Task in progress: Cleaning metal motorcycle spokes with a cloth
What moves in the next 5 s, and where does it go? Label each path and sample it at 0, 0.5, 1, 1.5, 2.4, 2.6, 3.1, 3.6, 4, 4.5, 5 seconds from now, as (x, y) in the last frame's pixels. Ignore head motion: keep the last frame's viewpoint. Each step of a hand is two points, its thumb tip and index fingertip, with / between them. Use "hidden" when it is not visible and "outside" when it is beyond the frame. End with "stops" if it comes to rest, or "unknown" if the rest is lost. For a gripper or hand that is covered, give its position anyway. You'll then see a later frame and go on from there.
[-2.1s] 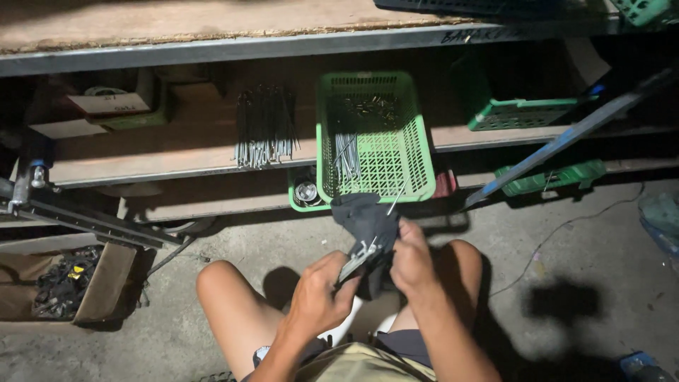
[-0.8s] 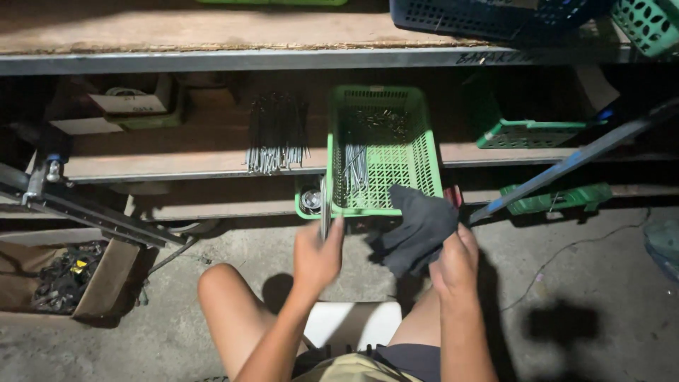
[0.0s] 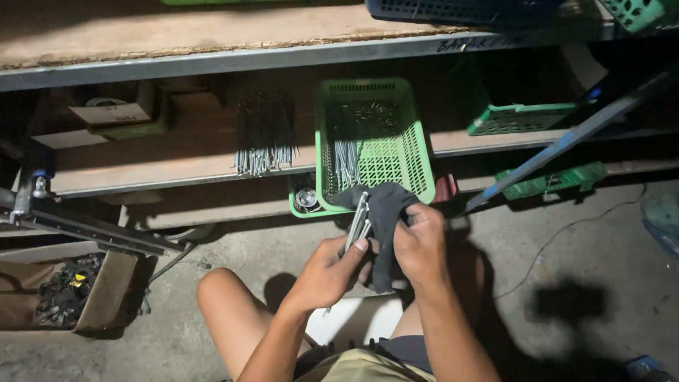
dark grey cloth: (384, 221) (409, 207) (410, 207) (383, 217) (395, 206) (382, 217) (349, 233) (393, 209) (354, 235) (380, 211) (359, 227)
bundle of metal spokes: (352, 238) (324, 245) (329, 260) (317, 254) (333, 282) (327, 275) (354, 277) (326, 290) (331, 267) (315, 274) (321, 246)
single metal spoke: hidden (384, 229) (389, 224) (381, 191) (381, 234) (375, 210) (375, 196) (382, 242) (367, 187) (366, 227) (353, 179)
left hand: (364, 237)/(366, 278) (333, 248)/(349, 261) (342, 256)/(348, 286) (329, 243)/(345, 262) (344, 273)/(350, 300) (341, 266)/(353, 285) (353, 286)/(356, 279) (349, 289)/(357, 315) (342, 249)/(349, 270) (332, 265)/(337, 289) (341, 256)/(341, 251)
right hand: (377, 207)/(378, 223) (433, 187)/(427, 183) (429, 191)/(422, 183) (386, 244)/(388, 227) (424, 183)/(417, 168) (395, 214)/(384, 200) (359, 247)/(351, 253) (423, 182)/(406, 175) (356, 256)/(356, 259) (392, 188)/(383, 185) (353, 246)/(345, 240)

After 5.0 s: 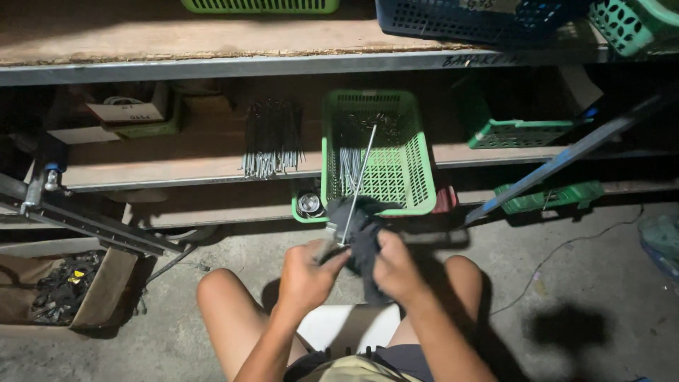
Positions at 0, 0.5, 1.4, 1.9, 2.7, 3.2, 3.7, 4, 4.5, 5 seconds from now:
dark grey cloth: (363, 231) (378, 215) (379, 223) (412, 217) (377, 235) (378, 235) (396, 224) (397, 214) (351, 255) (364, 229)
bundle of metal spokes: (325, 248) (341, 285) (321, 277) (322, 238) (345, 241) (332, 262) (314, 258) (329, 264) (336, 264) (323, 284)
single metal spoke: (359, 185) (366, 229) (374, 230) (356, 175) hidden hidden hidden hidden hidden hidden
single metal spoke: hidden hidden hidden hidden hidden (363, 240) (368, 256) (374, 241) (362, 225) (360, 244)
left hand: (344, 259)/(344, 255) (338, 286)/(339, 280) (342, 270)/(345, 305) (325, 246)/(331, 236) (357, 244)/(353, 276) (350, 251)/(349, 279) (321, 240)/(328, 254) (350, 271)/(350, 282) (349, 276)/(345, 277) (342, 284)/(341, 304)
right hand: (356, 249)/(349, 244) (399, 200)/(390, 194) (399, 213)/(392, 199) (427, 205)/(418, 203) (378, 243)/(367, 229) (380, 227)/(373, 214) (410, 213)/(402, 202) (409, 201)/(402, 192) (359, 261)/(345, 254) (376, 221)/(364, 217)

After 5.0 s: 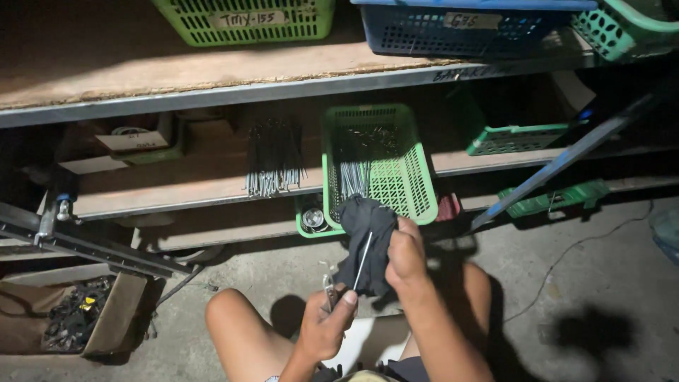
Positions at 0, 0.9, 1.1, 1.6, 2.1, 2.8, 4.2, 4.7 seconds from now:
dark grey cloth: (367, 240) (369, 242) (371, 234) (364, 254) (382, 239) (385, 231) (360, 251) (384, 233)
bundle of metal spokes: (330, 297) (323, 299) (326, 296) (358, 286) (332, 285) (338, 289) (344, 271) (341, 298)
single metal spoke: (364, 255) (365, 265) (364, 258) (371, 241) (373, 235) (379, 252) (369, 234) (375, 259)
left hand: (349, 296)/(349, 316) (347, 300)/(348, 322) (345, 296)/(351, 315) (359, 292)/(358, 286) (350, 279)/(361, 304) (360, 292)/(360, 316) (360, 282)/(362, 285) (356, 309)/(360, 310)
right hand: (379, 231)/(367, 228) (375, 225)/(360, 227) (378, 223)/(366, 212) (379, 273)/(353, 254) (389, 241)/(373, 227) (402, 209)/(388, 211) (367, 260)/(350, 247) (399, 212)/(386, 217)

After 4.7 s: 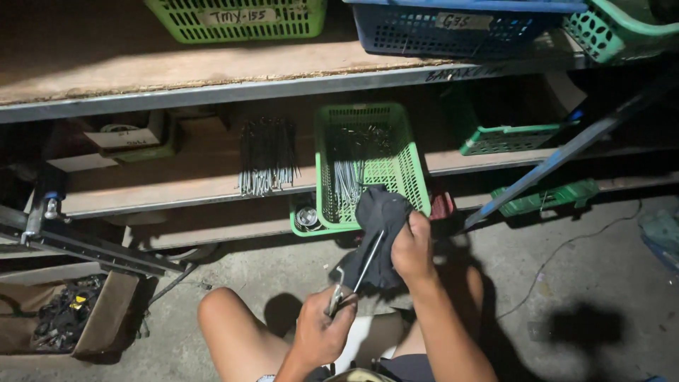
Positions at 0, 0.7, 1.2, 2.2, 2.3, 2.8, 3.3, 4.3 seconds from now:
dark grey cloth: (378, 233) (364, 243) (387, 224) (400, 230) (398, 231) (364, 263) (354, 253) (397, 264)
bundle of metal spokes: (334, 299) (342, 271) (325, 286) (342, 291) (323, 277) (339, 245) (320, 260) (297, 235)
single metal spoke: (369, 260) (380, 217) (374, 249) (390, 255) (388, 266) hidden hidden (353, 271)
left hand: (349, 310)/(354, 311) (360, 272)/(362, 291) (346, 294)/(349, 301) (360, 298)/(362, 309) (346, 278)/(350, 279) (359, 261)/(356, 251) (340, 275)/(329, 288) (317, 250)/(320, 252)
right hand: (393, 213)/(380, 217) (372, 252)/(358, 243) (407, 209)/(394, 215) (416, 217)/(402, 208) (413, 221)/(397, 212) (377, 276)/(378, 276) (368, 291)/(366, 284) (402, 276)/(395, 228)

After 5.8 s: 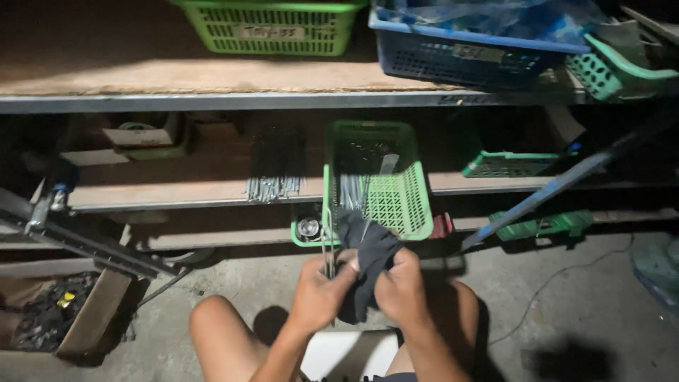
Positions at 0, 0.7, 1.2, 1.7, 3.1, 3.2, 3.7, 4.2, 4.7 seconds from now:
dark grey cloth: (369, 259) (380, 249) (381, 255) (379, 271) (402, 258) (397, 260) (377, 259) (398, 258) (368, 274)
bundle of metal spokes: (329, 257) (324, 289) (321, 285) (333, 296) (321, 273) (312, 273) (320, 273) (326, 287) (336, 277)
single metal spoke: (369, 221) (369, 248) (372, 260) (378, 260) (380, 257) (369, 258) (391, 239) (380, 265) (383, 239)
left hand: (357, 264)/(366, 264) (341, 295)/(348, 291) (344, 291)/(349, 303) (353, 304)/(344, 299) (345, 281)/(345, 288) (333, 268)/(338, 286) (342, 263)/(347, 277) (347, 291)/(351, 306) (360, 290)/(361, 291)
right hand: (369, 270)/(363, 252) (372, 247)/(365, 235) (388, 254)/(381, 246) (379, 272)/(368, 260) (419, 242)/(412, 231) (409, 255)/(403, 249) (375, 284)/(374, 271) (404, 255)/(403, 242) (377, 278)/(371, 268)

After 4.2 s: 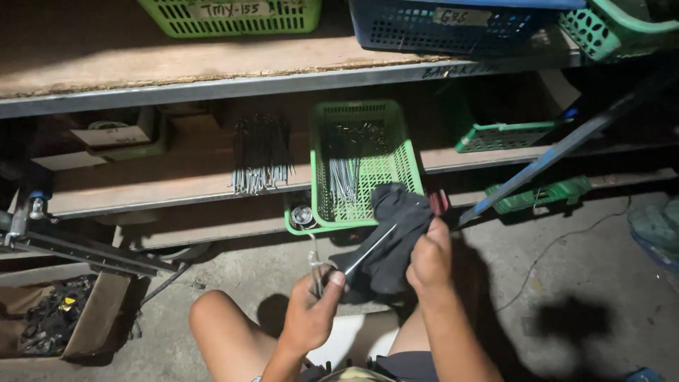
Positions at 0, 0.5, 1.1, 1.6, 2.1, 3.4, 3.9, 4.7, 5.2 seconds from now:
dark grey cloth: (390, 240) (361, 259) (359, 258) (390, 245) (372, 250) (339, 303) (347, 300) (354, 295) (354, 295)
bundle of metal spokes: (317, 276) (327, 265) (330, 271) (330, 287) (321, 282) (303, 216) (307, 224) (292, 215) (304, 219)
single metal spoke: (371, 249) (373, 222) (371, 224) (376, 251) (370, 250) hidden hidden hidden hidden
left hand: (339, 279)/(343, 293) (352, 277)/(353, 277) (343, 286)/(338, 274) (342, 298)/(341, 293) (341, 275)/(345, 302) (303, 197)/(326, 201) (321, 223)/(339, 225) (306, 214)/(321, 215) (317, 225)/(334, 220)
right hand: (396, 237)/(394, 223) (370, 262)/(363, 252) (370, 284)/(353, 269) (410, 219)/(399, 215) (402, 244)/(396, 224) (333, 287)/(333, 302) (355, 289)/(345, 289) (372, 280)/(364, 285) (369, 282)/(363, 283)

